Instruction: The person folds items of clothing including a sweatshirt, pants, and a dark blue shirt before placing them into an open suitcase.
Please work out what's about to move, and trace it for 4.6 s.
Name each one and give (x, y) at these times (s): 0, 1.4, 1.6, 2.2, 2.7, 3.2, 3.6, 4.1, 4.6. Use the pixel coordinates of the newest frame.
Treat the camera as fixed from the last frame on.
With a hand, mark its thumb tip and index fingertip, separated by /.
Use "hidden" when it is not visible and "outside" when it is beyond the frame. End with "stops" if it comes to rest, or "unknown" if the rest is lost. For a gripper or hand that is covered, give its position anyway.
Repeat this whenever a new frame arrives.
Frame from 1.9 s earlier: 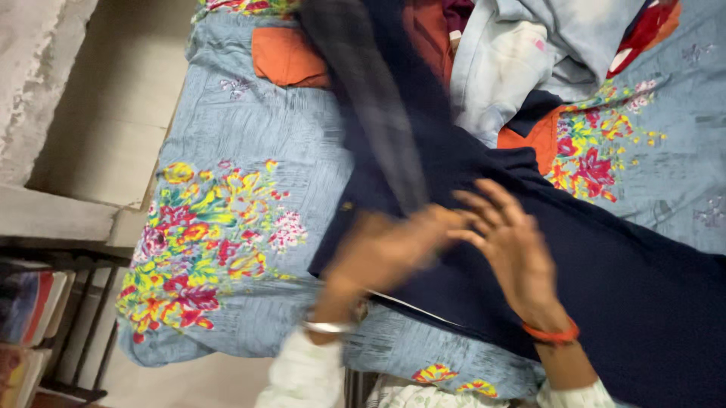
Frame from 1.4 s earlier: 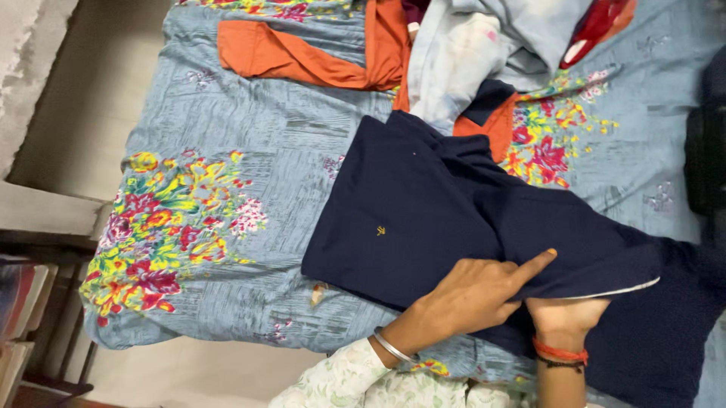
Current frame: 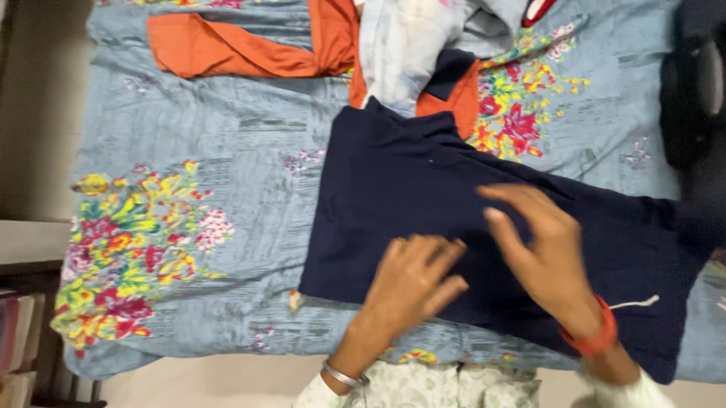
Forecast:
navy blue pants: (482, 238) (467, 226) (473, 237) (466, 233) (470, 222) (471, 229) (470, 234) (470, 231) (478, 235)
left hand: (460, 284)/(460, 244) (410, 296)/(405, 270) (423, 265)/(422, 240) (503, 289)/(503, 235) (523, 323)/(547, 293) (538, 311)/(536, 302) (510, 203)/(528, 173) (511, 198)/(525, 162) (435, 229)/(435, 183)
right hand: (497, 211)/(493, 192) (373, 107)/(375, 90) (409, 146)/(411, 119) (607, 316)/(623, 292) (687, 344)/(679, 316) (715, 356)/(679, 331) (643, 230)/(662, 207) (661, 226)/(675, 203) (617, 292)/(689, 276)

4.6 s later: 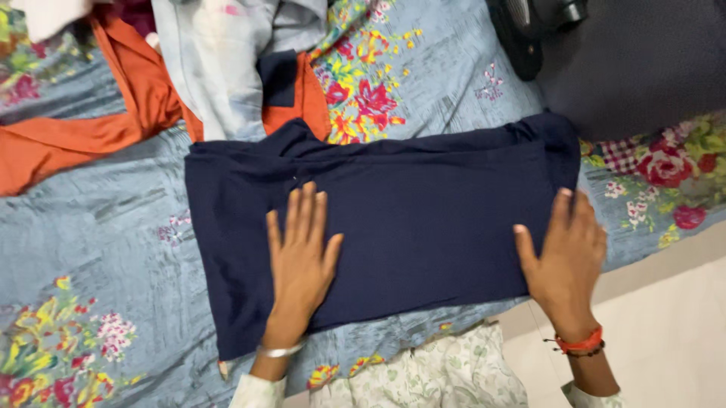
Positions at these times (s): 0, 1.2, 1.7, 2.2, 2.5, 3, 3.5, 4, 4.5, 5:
navy blue pants: (380, 227) (514, 223) (400, 228) (375, 235) (366, 234) (376, 231) (377, 237) (377, 235) (387, 234) (384, 237)
left hand: (340, 238)/(319, 194) (640, 226)/(615, 150) (338, 220)/(357, 213) (318, 263)/(312, 230) (301, 277)/(294, 232) (335, 215)/(328, 182) (456, 151)/(445, 138) (466, 139)/(452, 126) (463, 109)/(442, 105) (336, 159)/(320, 147)
right hand: (518, 226)/(565, 188) (623, 244)/(611, 203) (368, 322)/(356, 263) (434, 278)/(442, 225) (426, 281)/(443, 228) (481, 327)/(486, 302) (462, 317)/(469, 311) (466, 319)/(472, 316) (484, 331)/(486, 325) (396, 330)/(393, 297)

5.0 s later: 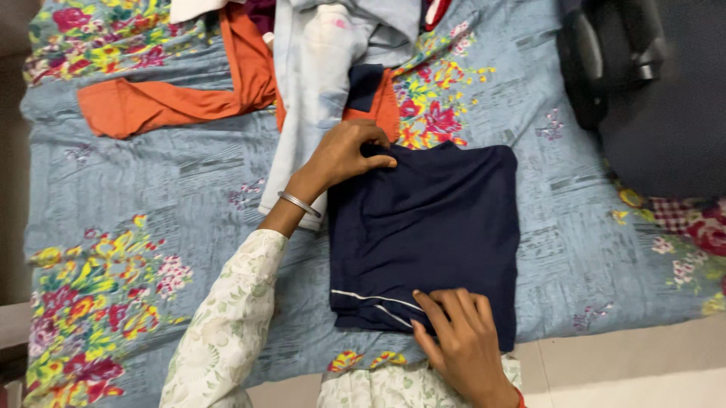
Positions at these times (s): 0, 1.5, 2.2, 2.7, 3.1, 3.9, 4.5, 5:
navy blue pants: (422, 238) (416, 243) (415, 245) (410, 242) (410, 235) (411, 243) (416, 233) (447, 100)
left hand: (394, 163)/(382, 151) (334, 190)/(315, 166) (391, 240)/(385, 211) (371, 142)/(368, 142) (399, 179)/(399, 152) (352, 246)/(320, 232) (354, 234)/(347, 205) (356, 126)/(354, 91)
right hand: (416, 323)/(420, 291) (363, 325)/(362, 308) (465, 272)/(492, 239) (503, 180)/(503, 177) (468, 199)/(472, 176) (483, 253)/(499, 253) (493, 251)/(507, 208) (542, 159)/(566, 117)

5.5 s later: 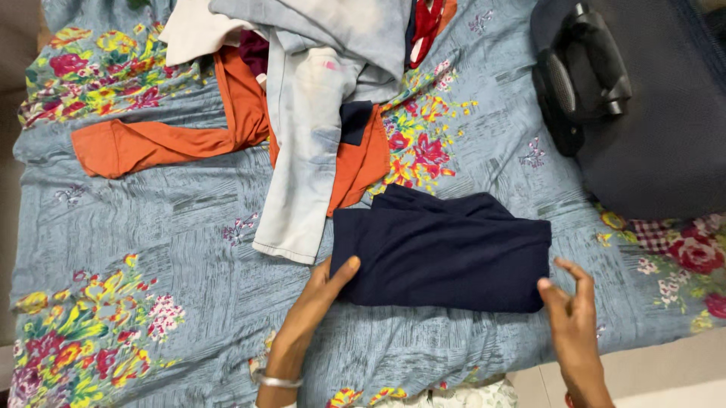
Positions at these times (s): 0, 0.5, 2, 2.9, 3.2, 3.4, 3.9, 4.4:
navy blue pants: (442, 252) (442, 287) (441, 252) (433, 261) (442, 264) stops
left hand: (356, 262)/(361, 251) (376, 328)/(362, 303) (367, 211)/(351, 200) (418, 252)/(409, 215) (398, 238)/(402, 219) (394, 230)/(400, 217) (396, 214)/(390, 219) (435, 246)/(426, 215)
right hand: (542, 284)/(559, 265) (538, 315)/(531, 288) (509, 210)/(520, 204) (438, 255)/(450, 213) (486, 244)/(494, 213) (494, 245)/(524, 211) stops

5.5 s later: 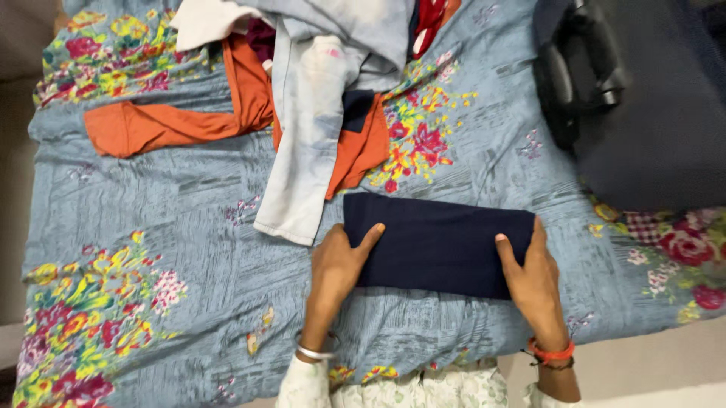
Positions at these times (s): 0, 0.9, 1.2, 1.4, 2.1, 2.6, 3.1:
navy blue pants: (437, 246) (651, 112) outside outside outside (591, 15) (573, 28)
left hand: (380, 231)/(345, 239) outside outside outside outside outside outside
right hand: (502, 236)/(536, 218) outside outside outside (639, 10)/(631, 6) (603, 42)/outside (574, 52)/(576, 26)

